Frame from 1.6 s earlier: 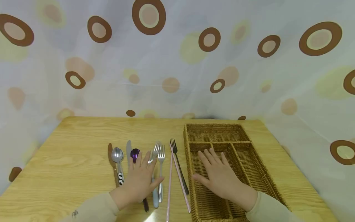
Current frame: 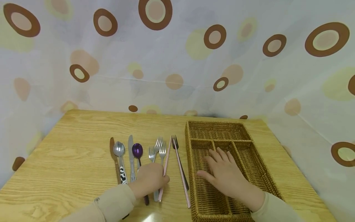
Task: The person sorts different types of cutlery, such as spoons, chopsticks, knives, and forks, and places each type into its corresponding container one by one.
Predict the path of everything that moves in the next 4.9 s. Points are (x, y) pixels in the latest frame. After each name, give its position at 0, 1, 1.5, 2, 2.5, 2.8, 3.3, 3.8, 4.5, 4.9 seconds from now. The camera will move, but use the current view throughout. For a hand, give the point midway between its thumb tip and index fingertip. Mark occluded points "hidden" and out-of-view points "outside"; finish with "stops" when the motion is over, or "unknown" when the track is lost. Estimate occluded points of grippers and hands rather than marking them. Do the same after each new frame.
pink chopstick: (166, 168) (171, 147) (177, 155) (190, 155) (204, 145) (215, 134) (215, 132) (212, 136) (211, 138) (206, 138)
pink chopstick: (183, 176) (183, 176) (183, 176) (183, 176) (183, 176) (183, 176) (183, 176) (183, 176) (181, 177) (177, 169)
left hand: (167, 176) (159, 159) (170, 158) (179, 157) (173, 160) (176, 178) (186, 184) (186, 184) (186, 185) (180, 176)
right hand: (204, 163) (204, 150) (200, 148) (203, 153) (219, 143) (226, 134) (227, 131) (223, 136) (222, 137) (220, 131)

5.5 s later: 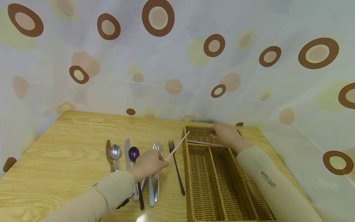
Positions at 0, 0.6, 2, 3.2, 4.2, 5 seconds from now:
pink chopstick: (172, 153) (172, 151) (198, 141) (208, 142) stops
silver fork: (158, 176) (158, 176) (158, 176) (158, 176) (163, 172) (166, 161)
left hand: (168, 165) (169, 156) (149, 159) (155, 164) (167, 173) (168, 165)
right hand: (213, 136) (196, 140) (208, 142) (218, 143) (216, 142) (216, 138)

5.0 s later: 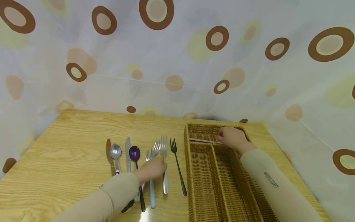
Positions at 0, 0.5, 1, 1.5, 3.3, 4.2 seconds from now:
silver fork: (165, 165) (171, 163) (177, 161) (188, 162) (254, 178) (251, 183)
silver fork: (153, 157) (153, 157) (153, 157) (153, 157) (153, 157) (151, 165)
left hand: (168, 165) (175, 165) (181, 163) (190, 163) (151, 173) (154, 173)
right hand: (219, 136) (210, 139) (197, 146) (191, 154) (252, 170) (249, 172)

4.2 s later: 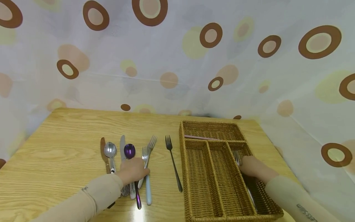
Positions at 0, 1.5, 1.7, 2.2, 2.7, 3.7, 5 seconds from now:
silver fork: (146, 162) (168, 157) (173, 156) (183, 156) (190, 155) (212, 153) (243, 166)
left hand: (150, 171) (173, 165) (177, 165) (187, 167) (193, 164) (175, 174) (153, 177)
right hand: (243, 167) (222, 147) (220, 145) (216, 144) (208, 143) (210, 153) (242, 165)

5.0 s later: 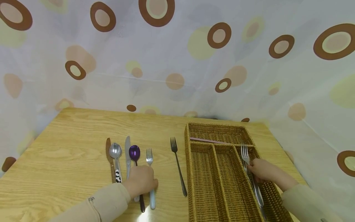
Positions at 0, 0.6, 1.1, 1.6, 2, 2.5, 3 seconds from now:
silver fork: (252, 175) (252, 181) (252, 187) (252, 187) (252, 187) (252, 187) hidden
fork with light blue handle: (151, 178) (153, 177) (156, 169) (158, 167) (161, 165) (170, 164) (180, 164)
left hand: (157, 180) (159, 179) (162, 173) (163, 170) (167, 169) (176, 167) (187, 167)

